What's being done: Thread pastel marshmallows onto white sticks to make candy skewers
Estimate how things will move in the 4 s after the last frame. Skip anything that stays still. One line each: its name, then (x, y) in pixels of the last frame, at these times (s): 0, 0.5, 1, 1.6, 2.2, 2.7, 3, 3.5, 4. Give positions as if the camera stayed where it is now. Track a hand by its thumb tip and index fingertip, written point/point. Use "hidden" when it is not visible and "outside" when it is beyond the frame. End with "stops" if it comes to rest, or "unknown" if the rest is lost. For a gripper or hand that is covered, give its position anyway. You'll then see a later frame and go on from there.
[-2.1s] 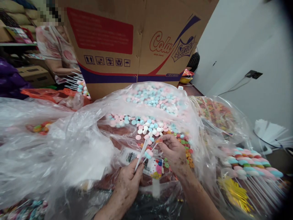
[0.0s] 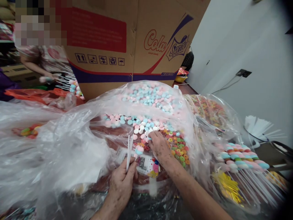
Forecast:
bunch of white sticks: (129, 152) (130, 151) (136, 153) (135, 154) (132, 153) (130, 152) (131, 152) stops
pastel marshmallow pieces: hidden hidden (153, 136) (148, 137) (141, 146) (142, 146) (143, 146) stops
left hand: (136, 161)/(138, 163) (137, 162)/(138, 165) (139, 163)/(141, 168) (138, 163)/(141, 167) (136, 163)/(139, 167) (136, 163)/(137, 166) (136, 163)/(136, 171) stops
right hand: (152, 139)/(147, 139) (149, 141)/(145, 140) (154, 136)/(155, 134) (150, 141)/(148, 137) (144, 148)/(139, 145) (156, 143)/(149, 137) (171, 142)/(170, 146) (171, 140)/(168, 143) (165, 143)/(164, 147)

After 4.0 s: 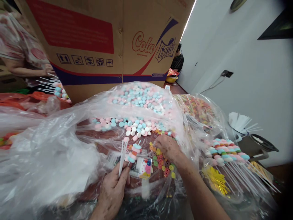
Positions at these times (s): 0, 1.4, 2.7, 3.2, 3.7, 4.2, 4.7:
bunch of white sticks: (123, 158) (124, 158) (124, 158) (124, 158) (130, 158) stops
right hand: (157, 144)/(156, 147) (157, 138)/(155, 139) (153, 140)/(150, 142) (154, 142)/(152, 146) (145, 141)/(144, 138) (146, 145)/(144, 141) (144, 150)/(137, 145)

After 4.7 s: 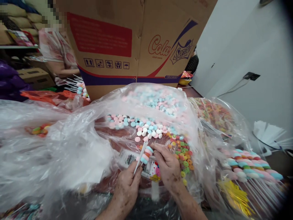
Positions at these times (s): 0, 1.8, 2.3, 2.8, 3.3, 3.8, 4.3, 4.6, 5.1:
bunch of white sticks: (141, 156) (129, 155) (130, 155) (130, 155) (139, 156) (139, 156) (138, 156) (137, 156) (134, 152)
pink and blue marshmallow skewer: (146, 155) (139, 151) (140, 152) (141, 152) (146, 156) (146, 155) (144, 155) stops
white and pink marshmallow pieces: hidden (155, 143) (155, 141) (154, 142) (158, 138) (155, 141) (150, 143) (148, 146) (147, 146)
left hand: (141, 168)/(143, 174) (137, 163)/(138, 166) unknown
right hand: (156, 152)/(149, 146) (157, 143)/(157, 142) (157, 142)/(155, 144) (158, 144)/(154, 147) (158, 139)/(162, 138) (155, 141)/(155, 137) (153, 144)/(148, 138) (153, 149)/(145, 142) (149, 152)/(143, 141)

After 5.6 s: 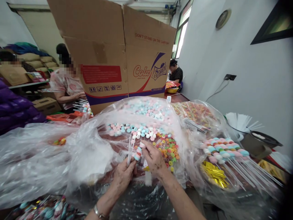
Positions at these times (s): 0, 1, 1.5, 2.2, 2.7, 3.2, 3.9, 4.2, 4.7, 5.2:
bunch of white sticks: (130, 150) hidden hidden (127, 145) (121, 141) (132, 151) stops
pink and blue marshmallow skewer: (138, 153) (143, 148) (217, 129) hidden hidden hidden hidden hidden hidden hidden
single white skewer stick: hidden hidden hidden (132, 142) (126, 139) (137, 148) stops
white and pink marshmallow pieces: (142, 145) (146, 142) (215, 124) hidden hidden hidden hidden hidden hidden hidden
right hand: (143, 149)/(139, 141) (141, 150)/(145, 136) (217, 134)/(214, 122) (209, 142)/(206, 137) (137, 161)/(132, 163) (158, 144)/(156, 148) (154, 146)/(154, 149) (152, 147)/(153, 151) (151, 146)/(148, 149) (154, 138)/(154, 137)

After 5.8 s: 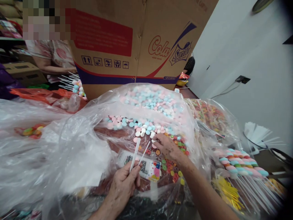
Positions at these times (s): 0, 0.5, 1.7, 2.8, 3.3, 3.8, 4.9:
bunch of white sticks: (136, 155) (135, 155) (139, 156) (142, 157) (142, 158) (142, 157) (142, 155)
left hand: (143, 165)/(143, 169) (141, 164)/(142, 169) (142, 166)/(144, 170) (143, 168)/(144, 177) (143, 168)/(144, 178) (143, 168)/(142, 180) (142, 167)/(143, 177)
right hand: (156, 143)/(154, 143) (157, 138)/(157, 138) (154, 143)/(156, 139) (156, 145)/(156, 140) (156, 145)/(157, 140) (157, 145)/(157, 140) (153, 149)/(148, 144)

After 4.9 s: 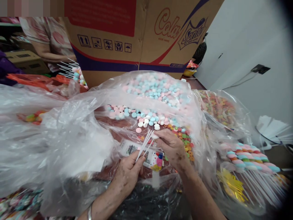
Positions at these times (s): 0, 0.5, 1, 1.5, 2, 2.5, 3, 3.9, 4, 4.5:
bunch of white sticks: (144, 145) (140, 142) (139, 142) (144, 146) (148, 149) (148, 149) (148, 149) (143, 145) stops
single white skewer stick: (148, 148) (146, 141) (146, 142) (151, 144) (154, 148) (154, 149) (153, 149) (150, 144) stops
white marshmallow: (155, 136) (144, 146) (144, 146) (149, 149) (151, 151) (151, 151) (151, 152) (147, 149) stops
orange gummy ring: hidden hidden hidden (160, 143) (162, 137) (161, 138) (161, 138) (150, 144) stops
right hand: (156, 139)/(151, 134) (150, 151)/(143, 142) (164, 137)/(163, 140) (161, 142)/(162, 145) (162, 138)/(163, 136) (165, 141)/(160, 137) (163, 143)/(159, 139) (159, 128)/(155, 129) stops

